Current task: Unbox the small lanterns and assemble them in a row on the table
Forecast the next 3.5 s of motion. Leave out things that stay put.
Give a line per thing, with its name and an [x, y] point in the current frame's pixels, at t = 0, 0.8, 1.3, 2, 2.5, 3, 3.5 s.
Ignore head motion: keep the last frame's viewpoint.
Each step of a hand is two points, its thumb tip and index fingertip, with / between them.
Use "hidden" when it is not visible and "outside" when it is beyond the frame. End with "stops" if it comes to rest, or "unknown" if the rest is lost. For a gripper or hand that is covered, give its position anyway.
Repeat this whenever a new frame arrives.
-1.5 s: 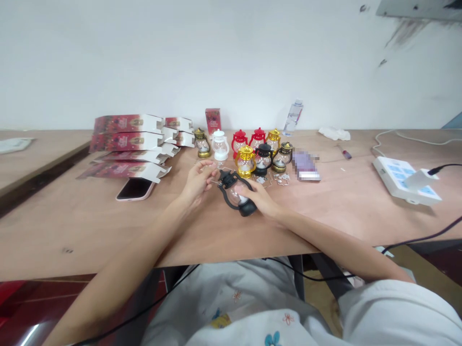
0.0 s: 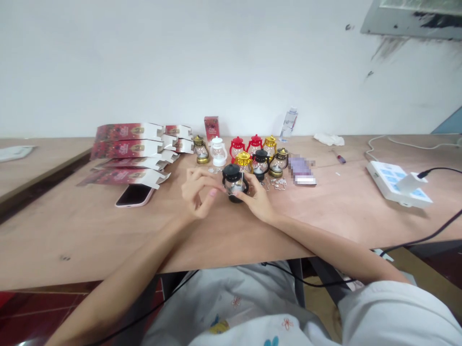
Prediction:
red and white cardboard box: [128, 177] [128, 177] [125, 178] [169, 158] [179, 177] [169, 173] [163, 171]
left hand: [216, 186]/[211, 187] [151, 181]/[155, 170] [141, 180]/[151, 171] [185, 169]/[179, 146] [198, 184]/[189, 166] [193, 185]/[196, 176] [192, 186]/[198, 183]
right hand: [233, 193]/[237, 174] [244, 200]/[242, 173] [245, 203]/[248, 179] [204, 218]/[196, 194] [208, 207]/[204, 185] [207, 193]/[198, 189] [207, 186]/[200, 180]

